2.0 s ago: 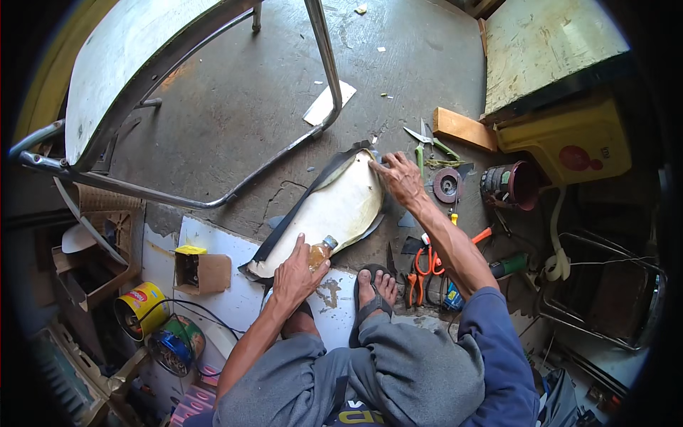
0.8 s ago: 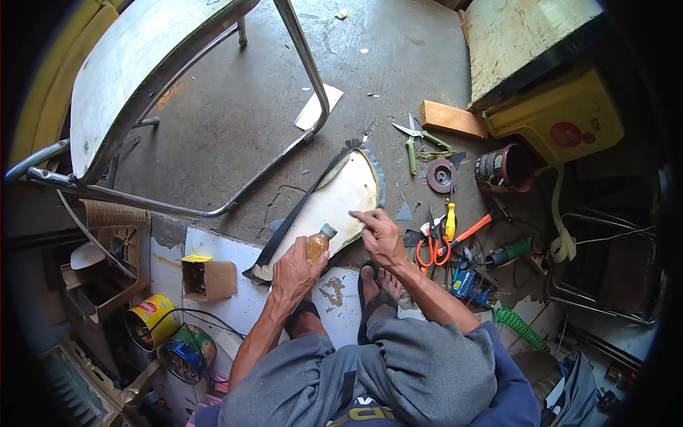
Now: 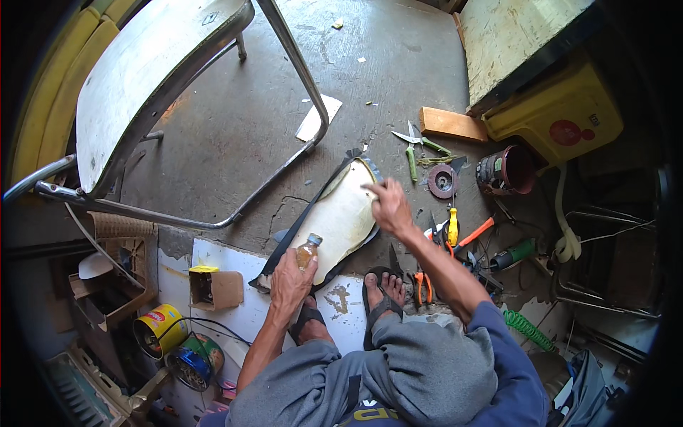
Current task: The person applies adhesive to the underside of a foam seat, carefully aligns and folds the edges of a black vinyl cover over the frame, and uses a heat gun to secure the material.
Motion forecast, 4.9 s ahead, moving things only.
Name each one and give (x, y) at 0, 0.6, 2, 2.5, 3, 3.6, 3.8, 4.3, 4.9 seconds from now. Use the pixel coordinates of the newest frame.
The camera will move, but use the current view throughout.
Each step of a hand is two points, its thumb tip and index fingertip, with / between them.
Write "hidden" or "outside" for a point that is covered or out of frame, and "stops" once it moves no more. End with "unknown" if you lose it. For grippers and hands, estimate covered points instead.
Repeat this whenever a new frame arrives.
small bottle of amber glue: (305, 255) (312, 252) (325, 265) (325, 261) (320, 254) stops
left hand: (316, 259)/(298, 258) (323, 256)/(305, 255) (337, 270)/(319, 253) (337, 269)/(319, 251) (333, 258)/(315, 246) (331, 268)/(313, 251) stops
right hand: (378, 200)/(365, 188) (381, 238)/(371, 223) (387, 179)/(372, 171) (397, 198)/(385, 182) (361, 249)/(347, 233) (394, 194)/(383, 182) (393, 186)/(381, 177) (400, 210)/(389, 196) (361, 252)/(346, 235)

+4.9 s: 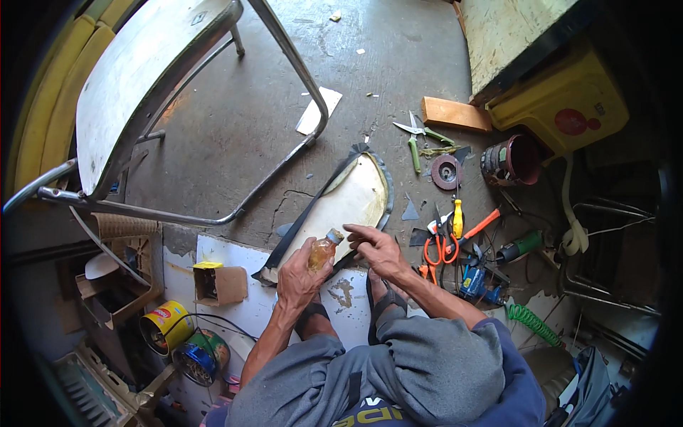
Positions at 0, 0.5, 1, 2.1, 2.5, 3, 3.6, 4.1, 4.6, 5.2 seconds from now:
small bottle of amber glue: (321, 252) (262, 288) (264, 317) stops
foam seat with black vinyl cover: (334, 212) (334, 212) (335, 222) (338, 222) (345, 207) (349, 206) (351, 204) (349, 206) (350, 202) (355, 195)
left hand: (331, 261)/(314, 241) (273, 286)/(254, 281) (301, 286)/(296, 276) (298, 303)/(297, 297) (319, 293)/(317, 277) (316, 302)/(314, 284) (307, 299)/(307, 290) (279, 270)/(278, 265) (280, 269)/(279, 265) (289, 258)/(294, 258)
right hand: (364, 246)/(348, 229) (354, 257)/(338, 236) (336, 275)/(315, 244) (315, 271)/(289, 262) (322, 243)/(297, 222) (299, 271)/(279, 261) (322, 277)/(309, 272) (300, 287)/(293, 274) (293, 272)/(287, 262) (299, 262)/(297, 245)

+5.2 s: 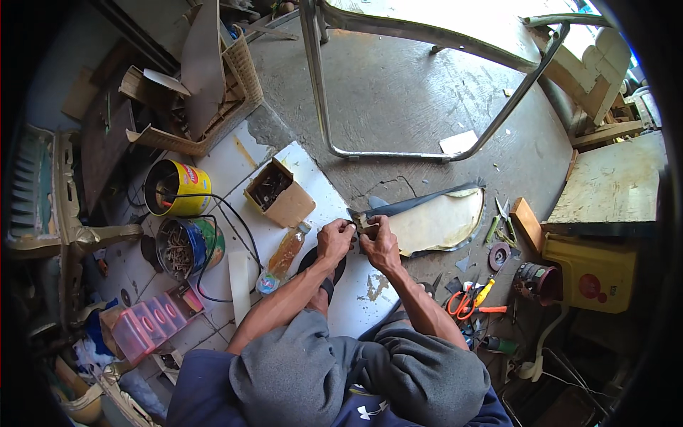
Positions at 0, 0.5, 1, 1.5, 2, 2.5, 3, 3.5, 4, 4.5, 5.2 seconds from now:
left hand: (353, 225)/(353, 228) (354, 228)/(346, 229) (342, 230)/(342, 229) (342, 230)/(347, 227) (347, 232)/(345, 230) (349, 233)/(348, 234) (352, 236)/(350, 236) (308, 235)/(297, 228) (309, 258)/(294, 247) (300, 256)/(281, 231) (346, 271)/(353, 258)
right hand: (363, 235)/(372, 221) (356, 241)/(362, 229) (352, 245)/(359, 229) (351, 237)/(363, 221) (355, 236)/(365, 224) (356, 235)/(366, 226) (359, 237)/(366, 228) (346, 243)/(351, 235) (324, 253)/(320, 230) (357, 252)/(351, 242) (370, 248)/(359, 239)

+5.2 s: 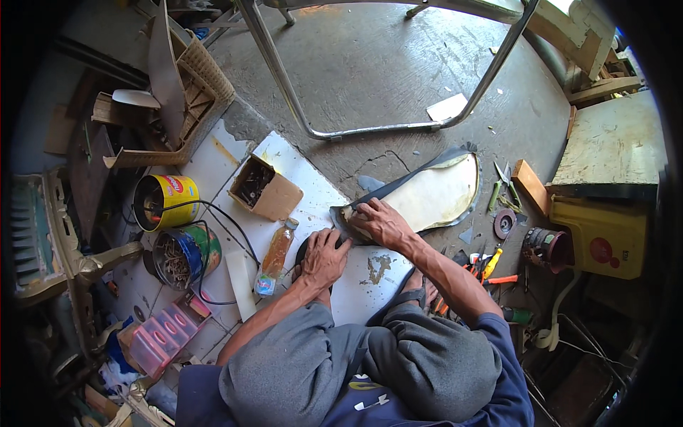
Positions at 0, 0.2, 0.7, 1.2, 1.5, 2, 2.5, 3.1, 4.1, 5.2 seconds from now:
small bottle of amber glue: (276, 255) (276, 255) (276, 255) (276, 255) (276, 255) (276, 255) (276, 255) (276, 255) (294, 264) (287, 252)
left hand: (344, 257)/(349, 242) (342, 258)/(347, 243) (340, 258)/(347, 242) (340, 257)/(348, 241) (342, 255)/(348, 238) (371, 251)/(377, 229) (371, 250)/(376, 229) (362, 267)/(365, 261) (306, 273)/(283, 262) (293, 264)/(275, 237)
right hand: (365, 229)/(352, 222) (375, 239)/(361, 233) (386, 239)/(370, 232) (387, 245)/(377, 240) (393, 244)/(382, 228) (393, 244)/(392, 228) (394, 251)/(399, 243) (407, 250)/(405, 230) (324, 258)/(309, 241) (380, 261)/(367, 252)

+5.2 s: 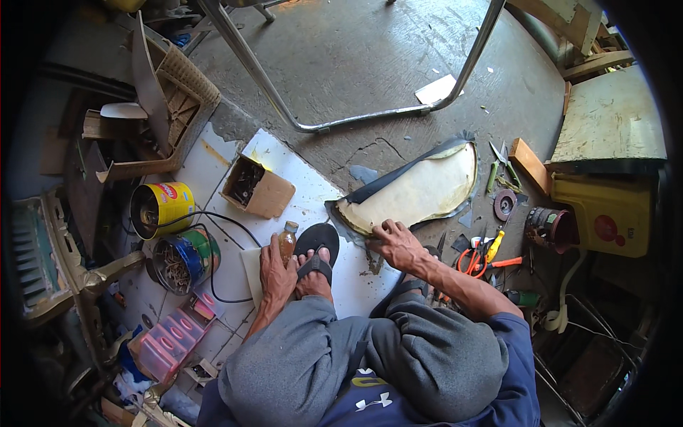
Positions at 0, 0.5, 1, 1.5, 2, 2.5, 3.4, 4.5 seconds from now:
small bottle of amber glue: (285, 248) (300, 260) (295, 254) (302, 257) (316, 254) (268, 255) (279, 244) (278, 251)
left hand: (292, 259)/(272, 234) (311, 263)/(290, 248) (306, 259)/(288, 250) (311, 260)/(295, 247) (325, 259)/(309, 243) (316, 239)/(295, 213) (368, 184)/(367, 177) (289, 221)/(286, 222)
right hand: (379, 250)/(366, 242) (332, 249)/(314, 231) (371, 221)/(357, 208) (402, 236)/(384, 225) (352, 252)/(334, 226) (424, 203)/(424, 180) (416, 197)/(415, 174) (396, 220)/(394, 197)

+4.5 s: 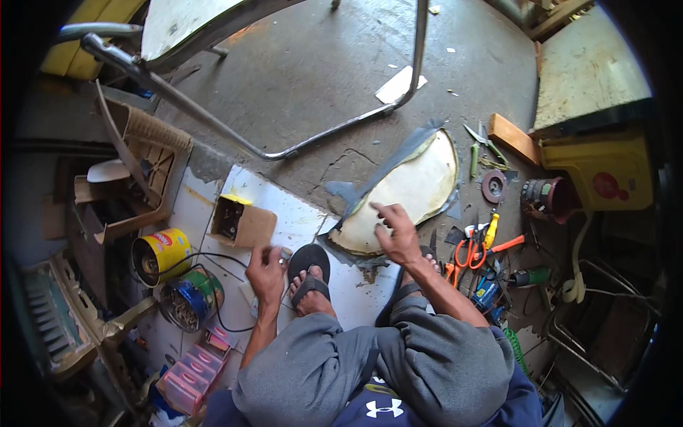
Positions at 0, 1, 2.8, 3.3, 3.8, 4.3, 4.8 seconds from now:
left hand: (277, 247)/(275, 249) (290, 293)/(275, 289) (277, 295)/(258, 292) (291, 287)/(270, 286) (293, 293)/(272, 287) (338, 241)/(321, 217) (341, 199)/(340, 198)
right hand: (380, 227)/(373, 205) (309, 273)/(295, 251) (352, 243)/(343, 234) (312, 268)/(290, 245) (310, 275)/(287, 263) (418, 151)/(417, 133) (408, 154)/(405, 142)

